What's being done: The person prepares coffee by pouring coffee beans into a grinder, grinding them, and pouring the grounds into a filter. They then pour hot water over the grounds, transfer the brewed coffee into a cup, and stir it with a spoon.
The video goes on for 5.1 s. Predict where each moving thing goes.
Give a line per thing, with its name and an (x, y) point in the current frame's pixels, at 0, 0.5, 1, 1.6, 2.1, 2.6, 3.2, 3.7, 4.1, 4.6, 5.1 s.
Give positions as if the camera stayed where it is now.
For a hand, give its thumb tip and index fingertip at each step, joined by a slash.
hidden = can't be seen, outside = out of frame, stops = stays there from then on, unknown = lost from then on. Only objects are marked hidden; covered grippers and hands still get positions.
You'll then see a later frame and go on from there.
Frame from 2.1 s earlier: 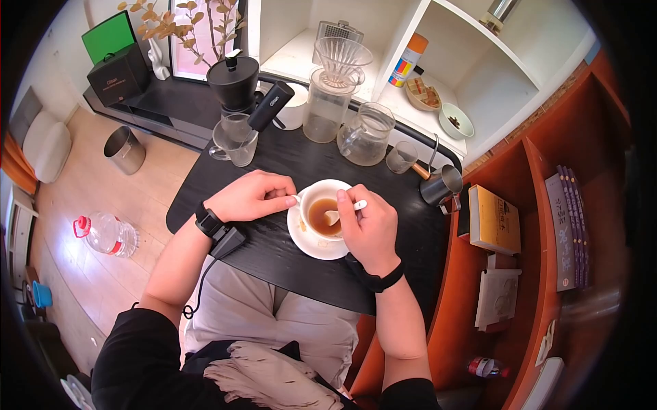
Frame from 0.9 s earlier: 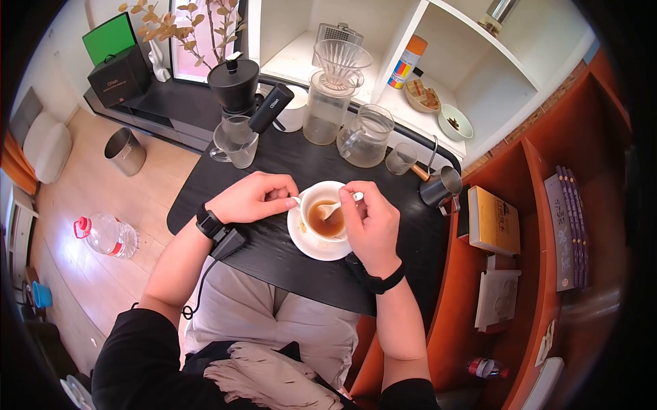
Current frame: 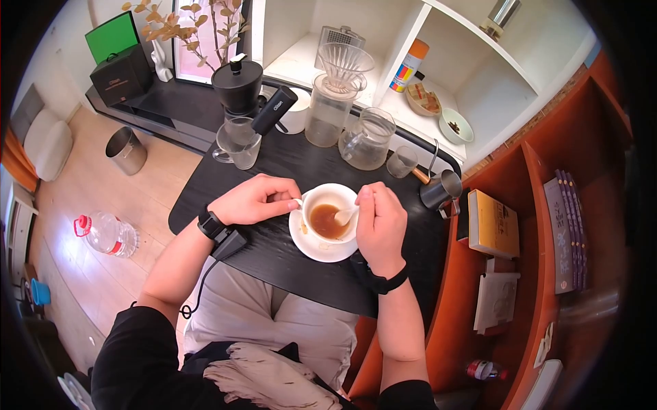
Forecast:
small white spoon: (348, 213) (336, 208) (353, 215) (349, 218) (339, 206) (336, 209) (335, 207) (341, 218) stops
right hand: (358, 191)/(356, 200) (354, 192)/(352, 202) (366, 187)/(362, 201) (360, 188)/(359, 204) (359, 188)/(356, 203) (342, 199)/(342, 206) (355, 191)/(353, 208) stops

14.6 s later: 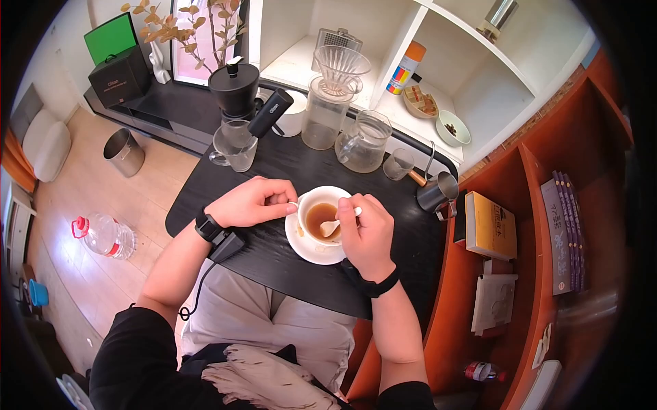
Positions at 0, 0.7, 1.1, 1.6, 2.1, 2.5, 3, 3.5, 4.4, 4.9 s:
small white spoon: (336, 223) (332, 223) (327, 223) (325, 223) (336, 220) (334, 222) (324, 221) (332, 221) (337, 208) (339, 218)
right hand: (338, 201)/(343, 214) (332, 202)/(339, 211) (326, 207)/(334, 215) (323, 210)/(332, 219) (316, 214)/(329, 224) (312, 216)/(326, 224) (321, 210)/(329, 215) (333, 204)/(335, 212) (345, 194)/(347, 206) (345, 197)/(346, 209)

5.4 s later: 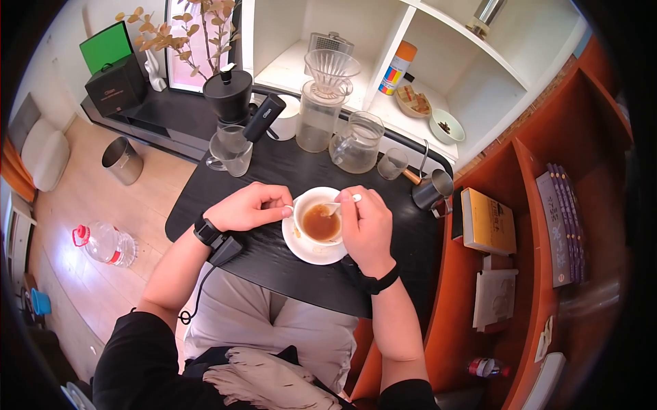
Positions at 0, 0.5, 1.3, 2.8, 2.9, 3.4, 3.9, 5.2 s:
small white spoon: (336, 206) (336, 217) (332, 219) (330, 224) (330, 223) (329, 223) (327, 222) (321, 220)
right hand: (342, 192)/(343, 205) (341, 195)/(342, 207) (336, 198)/(341, 215) (331, 203)/(336, 218) (330, 203)/(336, 217) (329, 203)/(335, 216) (327, 205)/(333, 216) (322, 208)/(328, 217)

